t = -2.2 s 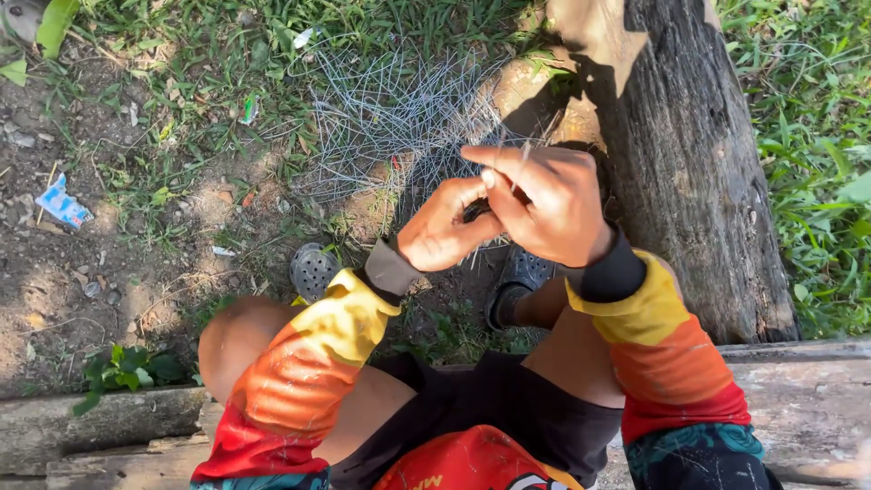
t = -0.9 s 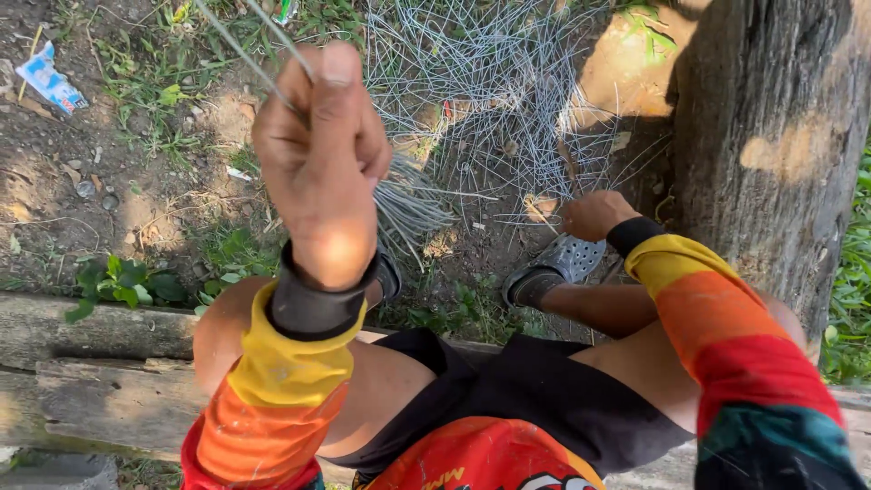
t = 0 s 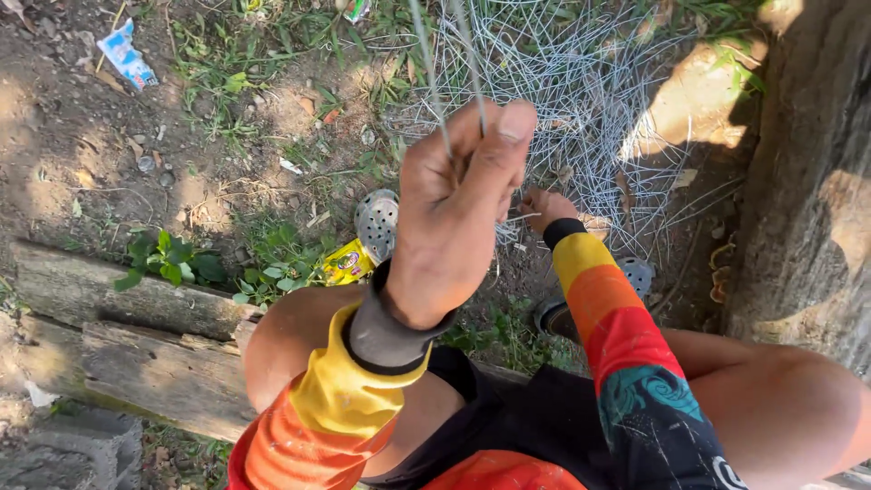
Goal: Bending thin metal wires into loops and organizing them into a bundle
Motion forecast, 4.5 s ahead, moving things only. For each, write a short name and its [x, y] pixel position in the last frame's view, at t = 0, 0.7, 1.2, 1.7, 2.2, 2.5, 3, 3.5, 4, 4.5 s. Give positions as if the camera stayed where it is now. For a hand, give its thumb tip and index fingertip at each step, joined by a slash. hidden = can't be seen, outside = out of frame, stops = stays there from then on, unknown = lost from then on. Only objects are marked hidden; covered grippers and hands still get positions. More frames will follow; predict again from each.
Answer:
bundle of bent metal wires: [465, 150] [719, 233] [690, 242] [654, 259] [649, 271] [679, 294] [720, 332] [679, 287] [684, 291] [669, 284]
thin bent metal wire: [521, 215] [747, 229] [779, 273] [754, 323] [748, 347] [778, 379] [747, 359] [694, 334] [706, 336] [704, 321]
left hand: [518, 128]/[508, 186] [778, 238]/[748, 275] [738, 234]/[712, 291] [729, 233]/[692, 295] [721, 231]/[699, 297] [766, 271]/[726, 313] [810, 330]/[786, 358] [759, 274]/[706, 313] [752, 269]/[710, 331] [767, 263]/[732, 315]
right hand: [523, 207]/[530, 207] [778, 237]/[780, 233] [838, 267]/[825, 257] [794, 334]/[789, 315] [784, 331]/[768, 293] [796, 334]/[765, 314] [772, 315]/[753, 273] [723, 312]/[708, 283] [743, 299]/[705, 274] [714, 309]/[692, 286]

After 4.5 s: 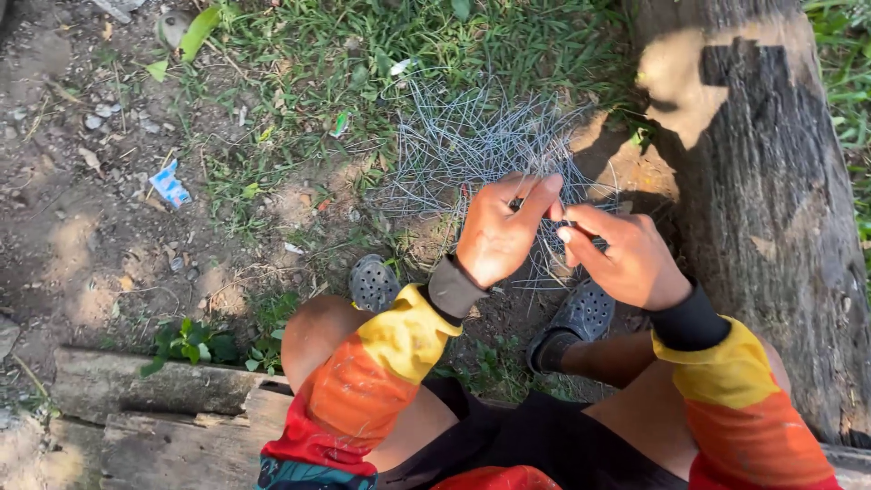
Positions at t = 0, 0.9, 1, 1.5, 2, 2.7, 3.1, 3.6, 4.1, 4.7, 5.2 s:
bundle of bent metal wires: [514, 204] [495, 229] [496, 229] [496, 236] [525, 219] [484, 188] [480, 184] [490, 177] [512, 185] [507, 186] [501, 176]
thin bent metal wire: [555, 234] [528, 224] [526, 226] [524, 229] [561, 253] [593, 234] [590, 239] [590, 206] [553, 214] [557, 213] hidden
left hand: [558, 175]/[558, 217] [517, 150]/[531, 199] [519, 149]/[529, 203] [527, 156]/[532, 211] [577, 200]/[570, 244] [503, 147]/[557, 158] [492, 139]/[548, 154] [508, 139]/[560, 153] [532, 141]/[579, 157] [528, 143]/[576, 165] [526, 132]/[573, 161]
right hand: [570, 233]/[551, 220] [595, 223]/[566, 211] [591, 229]/[566, 217] [577, 236]/[559, 228] [571, 246]/[566, 219] [598, 234]/[583, 206] [602, 232]/[579, 210] [625, 200]/[607, 179] [561, 215]/[551, 195] [564, 213]/[548, 208] [554, 240]/[556, 229]

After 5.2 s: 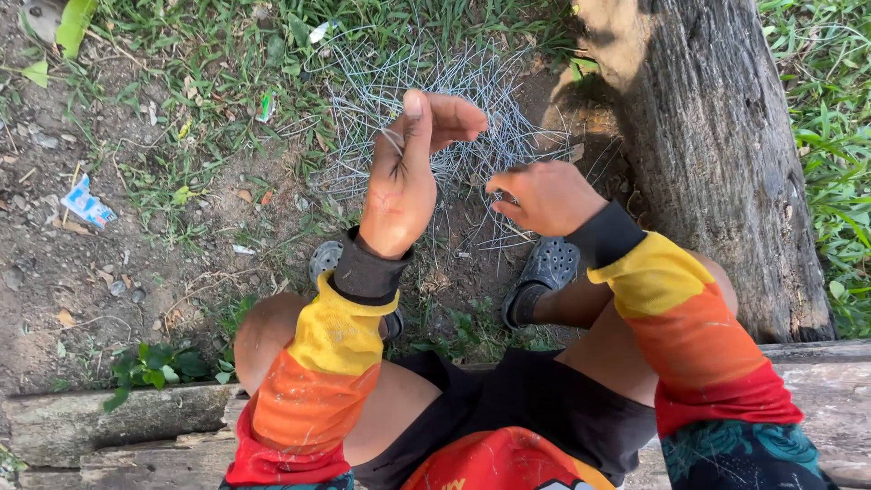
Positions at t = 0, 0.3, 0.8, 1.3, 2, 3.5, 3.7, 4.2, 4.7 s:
bundle of bent metal wires: [401, 152] [373, 141] [316, 99] [327, 94] [322, 161] [396, 173] [405, 173] [470, 211] [477, 212]
thin curved metal wire: hidden hidden hidden [453, 216] [507, 207] [568, 184] [564, 178] [529, 201] [531, 206]
left hand: [413, 99]/[481, 122] [380, 89]/[453, 116] [314, 41]/[389, 71] [324, 37]/[399, 65] [309, 105]/[403, 121] [388, 116]/[461, 144] [405, 119]/[471, 152] [500, 174]/[522, 198] [513, 191]/[514, 210]
right hand: [497, 206]/[498, 194] [507, 197]/[507, 189] [432, 226]/[432, 212] [445, 222]/[448, 216] [506, 204]/[492, 180] [617, 180]/[603, 187] [617, 179]/[602, 196] [540, 216]/[523, 216] [531, 213]/[521, 231]

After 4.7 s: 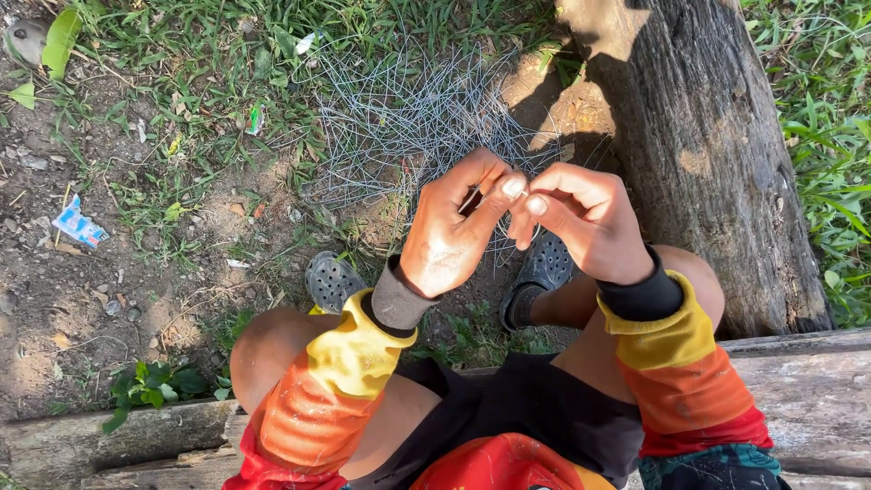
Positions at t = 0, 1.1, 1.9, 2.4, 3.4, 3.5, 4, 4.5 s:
bundle of bent metal wires: [470, 201] [384, 160] [356, 142] [379, 150] [387, 151] [387, 151] [467, 195] [350, 142]
thin curved metal wire: [523, 193] [439, 183] [444, 155] [482, 131] [485, 134] [486, 139] [517, 230] [534, 178]
left hand: [505, 179]/[507, 198] [401, 90]/[415, 132] [375, 93]/[393, 121] [399, 106]/[410, 130] [412, 112]/[414, 132] [416, 111]/[416, 133] [507, 170]/[502, 194] [362, 116]/[430, 140]
right hand: [524, 201]/[514, 219] [497, 232]/[476, 192] [483, 213]/[491, 202] [541, 155]/[561, 163] [549, 158]/[573, 177] [542, 172]/[570, 173] [517, 192]/[516, 189] [568, 167]/[564, 160]

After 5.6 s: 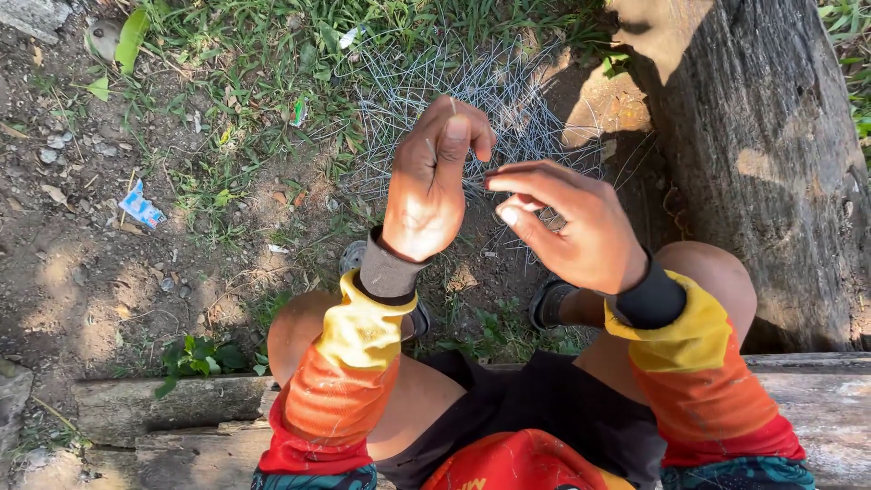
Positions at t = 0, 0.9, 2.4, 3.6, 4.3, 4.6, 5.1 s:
bundle of bent metal wires: [435, 161] [386, 86] [411, 144] [464, 146] [470, 151] [478, 153] [443, 136]
thin folded metal wire: hidden [524, 202] [531, 120] [511, 121] [559, 83] [578, 76] [523, 67]
left hand: [454, 123]/[480, 159] [399, 46]/[422, 95] [342, 52]/[417, 106] [522, 125]/[513, 124] [520, 132]/[517, 143] [536, 126]/[527, 155] [479, 87]/[503, 116]
right hand: [506, 207]/[491, 186] [518, 214]/[519, 213] [532, 129]/[538, 125] [510, 151]/[522, 149] [542, 112]/[546, 113] [556, 99]/[549, 121] [553, 98]/[537, 120]

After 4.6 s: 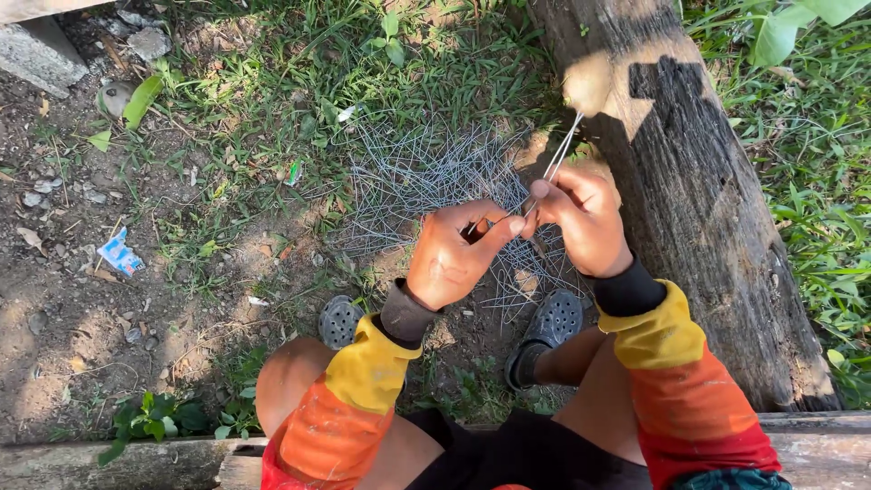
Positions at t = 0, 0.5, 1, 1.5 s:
bundle of bent metal wires: [472, 231] [444, 217] [447, 218] [451, 225]
thin folded metal wire: [550, 174] [507, 166] [520, 157] [518, 186]
left hand: [519, 212]/[512, 234] [473, 181]/[492, 203] [483, 184]/[495, 208] [490, 194]/[500, 219]
right hand: [533, 189]/[528, 206] [531, 189]/[518, 205] [539, 185]/[543, 157] [525, 203]/[556, 173]

